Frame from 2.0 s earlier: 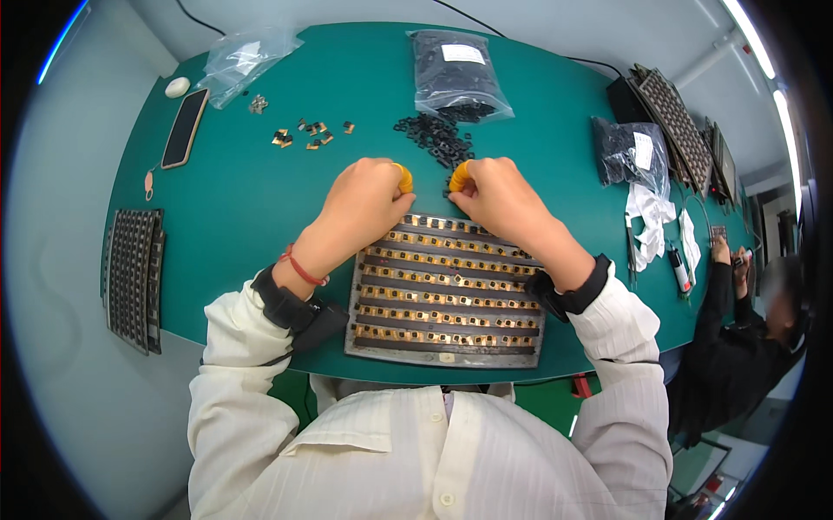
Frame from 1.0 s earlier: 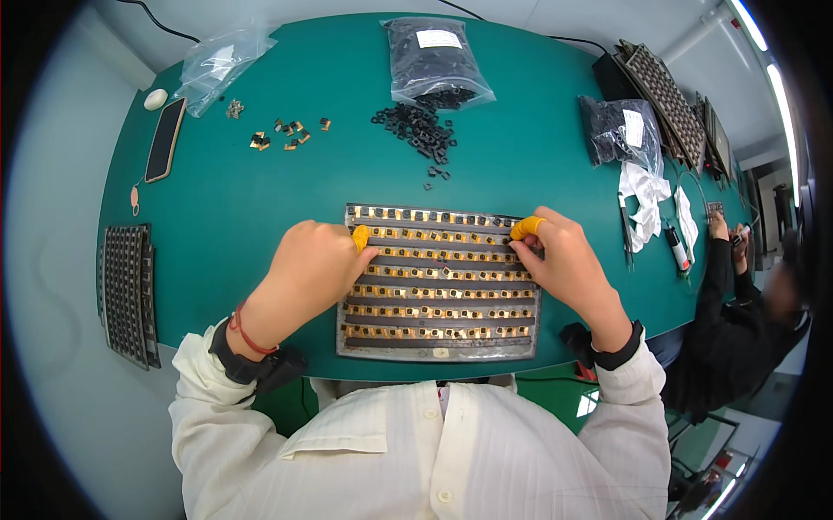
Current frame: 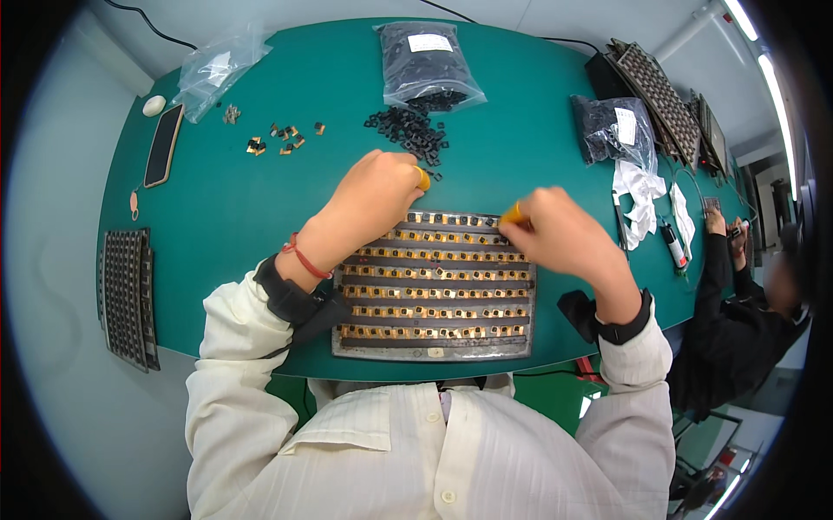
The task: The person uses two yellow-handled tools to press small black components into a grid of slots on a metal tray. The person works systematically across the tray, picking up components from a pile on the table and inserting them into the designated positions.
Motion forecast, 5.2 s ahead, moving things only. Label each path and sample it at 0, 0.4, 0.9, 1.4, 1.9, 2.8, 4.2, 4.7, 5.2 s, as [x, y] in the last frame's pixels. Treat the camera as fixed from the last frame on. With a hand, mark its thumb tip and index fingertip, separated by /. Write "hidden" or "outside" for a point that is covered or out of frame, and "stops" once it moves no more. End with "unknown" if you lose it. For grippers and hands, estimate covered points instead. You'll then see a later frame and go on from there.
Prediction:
small black square frame: [422, 188] [405, 196] [403, 193] [376, 231] [369, 249] [369, 251] hidden hidden hidden
small black square frame: hidden [433, 180] [449, 189] [454, 192] [500, 240] [499, 242] hidden hidden hidden
left hand: [417, 191]/[420, 182] [399, 197]/[401, 185] [400, 194]/[396, 181] [371, 237]/[368, 225] [381, 257]/[341, 267] [382, 260]/[350, 264] [399, 197]/[384, 179] [416, 186]/[400, 175] [385, 193]/[376, 173]
right hand: [505, 227]/[512, 224] [441, 185]/[447, 174] [462, 187]/[464, 177] [461, 194]/[464, 185] [505, 246]/[511, 238] [515, 257]/[515, 251] [516, 262]/[527, 257] [460, 187]/[463, 177] [453, 189]/[458, 177]

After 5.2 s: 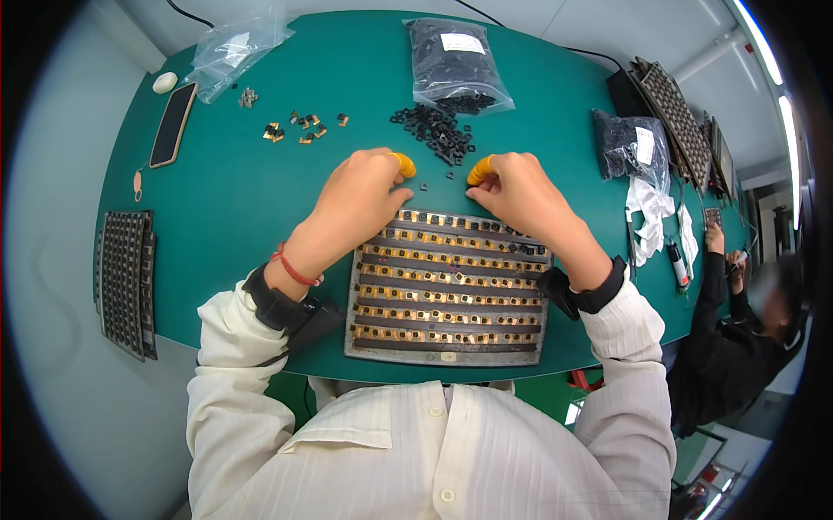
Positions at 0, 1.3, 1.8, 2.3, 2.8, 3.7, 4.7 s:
small black square frame: [423, 187] [413, 240] [408, 244] hidden hidden hidden hidden
small black square frame: [469, 187] [501, 240] [496, 246] hidden hidden hidden hidden
small black square frame: hidden [450, 175] [450, 175] [450, 174] [411, 184] [421, 250] hidden
small black square frame: hidden hidden hidden hidden [452, 163] [498, 244] hidden
left hand: [406, 192]/[398, 171] [412, 250]/[384, 250] [420, 258]/[377, 259] [447, 181]/[443, 167] [406, 185]/[394, 179] [425, 262]/[388, 264] [451, 175]/[436, 161]
right hand: [475, 193]/[479, 181] [508, 245]/[514, 237] [496, 263]/[515, 274] [498, 245]/[516, 252] [457, 168]/[464, 157] [504, 250]/[507, 243] [494, 224]/[499, 216]

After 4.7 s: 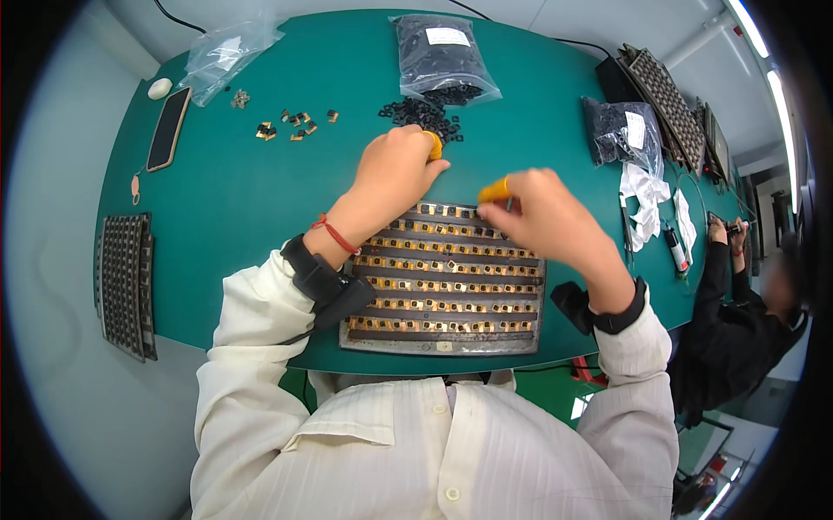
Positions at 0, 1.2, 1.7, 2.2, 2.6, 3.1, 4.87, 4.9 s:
small black square frame: [436, 160] [394, 177] [401, 179] [433, 222] [431, 234] hidden hidden hidden
small black square frame: hidden [438, 178] [436, 178] [469, 214] [462, 231] hidden hidden hidden
small black square frame: hidden [420, 170] [420, 170] [420, 170] [420, 170] [415, 161] [449, 224] [449, 227]
left hand: [442, 166]/[426, 153] [380, 179]/[377, 167] [398, 179]/[391, 172] [427, 229]/[417, 222] [441, 254]/[398, 256] [417, 174]/[400, 162] [442, 231]/[436, 222] [444, 234]/[438, 225]
right hand: [485, 211]/[491, 204] [446, 182]/[449, 177] [443, 180]/[444, 173] [476, 215]/[483, 209] [470, 235]/[483, 236] [465, 250]/[484, 257] [450, 182]/[452, 169] [453, 184]/[456, 171]

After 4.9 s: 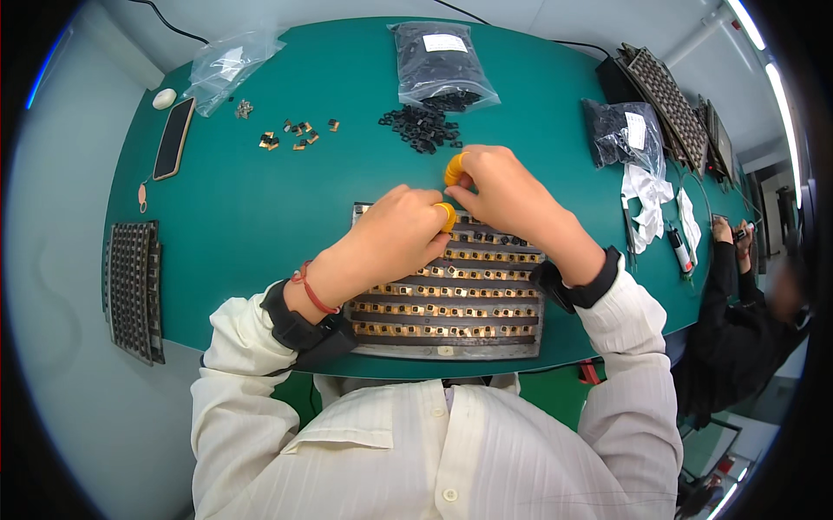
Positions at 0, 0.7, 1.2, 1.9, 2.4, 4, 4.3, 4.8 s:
pile of small black square frames: [422, 127] [422, 127] [423, 129] [458, 153] stops
small black square frame: [446, 188] [448, 235] hidden hidden hidden hidden hidden hidden
small black square frame: hidden hidden hidden hidden [413, 177] [359, 244] [354, 261] [350, 261]
small black square frame: hidden hidden hidden hidden [469, 200] [555, 234] [551, 267] [530, 255]
left hand: [443, 239]/[437, 231] [445, 258]/[407, 258] [375, 126]/[367, 126] [414, 192]/[410, 176] [403, 180]/[391, 170] [353, 248]/[350, 238] [364, 267]/[339, 272] [360, 270]/[324, 283]
right hand: [452, 190]/[454, 177] [452, 244]/[470, 244] [445, 255]/[466, 257] [505, 208]/[507, 194] [473, 201]/[478, 195] [563, 240]/[565, 229] [558, 271]/[560, 261] [538, 260]/[540, 253]

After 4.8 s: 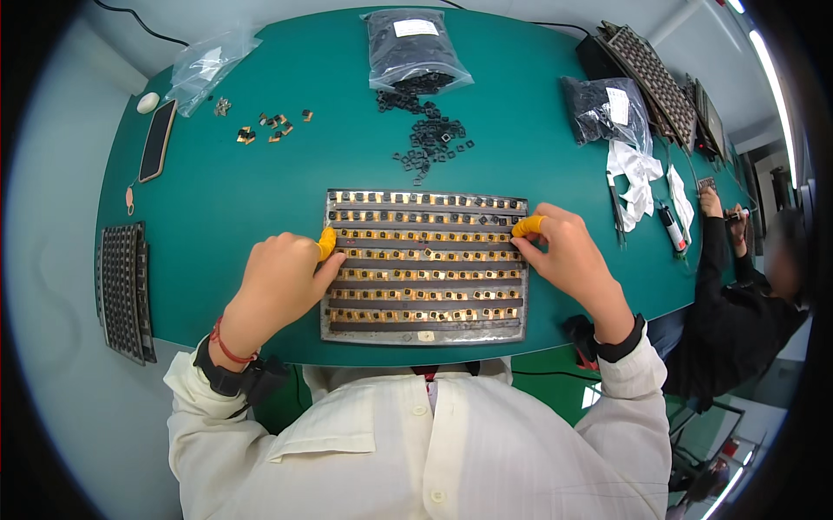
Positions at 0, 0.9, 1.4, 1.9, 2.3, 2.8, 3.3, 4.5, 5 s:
small black square frame: hidden hidden [393, 173] [398, 171] [377, 170] [346, 206] [352, 235] hidden hidden
small black square frame: hidden hidden [431, 179] [437, 178] [446, 162] [433, 169] [479, 198] hidden hidden
small black square frame: hidden hidden hidden hidden hidden hidden hidden [414, 167] [370, 173]
left hand: [339, 258]/[303, 273] [406, 179]/[393, 171] [385, 173]/[378, 163] [392, 175]/[382, 167] [372, 172]/[365, 165] [339, 210]/[336, 200] [346, 239]/[340, 227] [410, 172]/[405, 160] [366, 177]/[357, 174]
right hand: [521, 242]/[523, 235] [480, 188]/[488, 178] [438, 182]/[443, 175] [449, 173]/[453, 164] [452, 163]/[455, 155] [439, 171]/[442, 161] [485, 202]/[488, 191] [498, 220]/[505, 216] [425, 175]/[427, 163]

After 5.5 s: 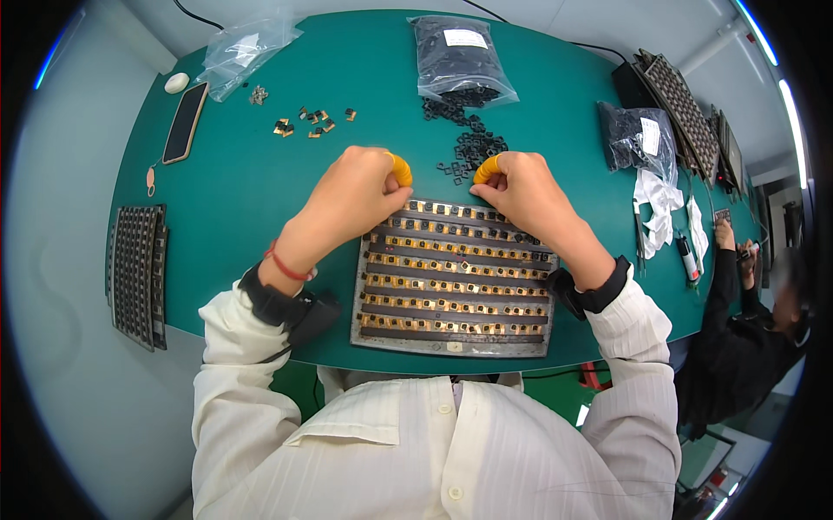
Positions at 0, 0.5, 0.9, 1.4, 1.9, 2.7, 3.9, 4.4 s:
small black square frame: [410, 187] [401, 238] [391, 244] hidden hidden hidden hidden hidden
small black square frame: [472, 186] [516, 233] [524, 256] hidden hidden hidden hidden hidden
small black square frame: hidden hidden hidden hidden [433, 173] [394, 198] hidden hidden
small black square frame: hidden hidden hidden hidden hidden [492, 175] [507, 260] hidden
left hand: [403, 192]/[399, 181] [395, 243]/[393, 234] [406, 271]/[367, 275] [416, 228]/[392, 218] [431, 176]/[425, 166] [388, 204]/[385, 192] [418, 252]/[380, 250] [444, 184]/[433, 172]
right hand: [478, 189]/[486, 182] [522, 239]/[529, 229] [527, 264]/[535, 255] [520, 275]/[542, 288] [521, 191]/[522, 179] [501, 180]/[502, 166] [511, 274]/[528, 282] [511, 231]/[519, 230]

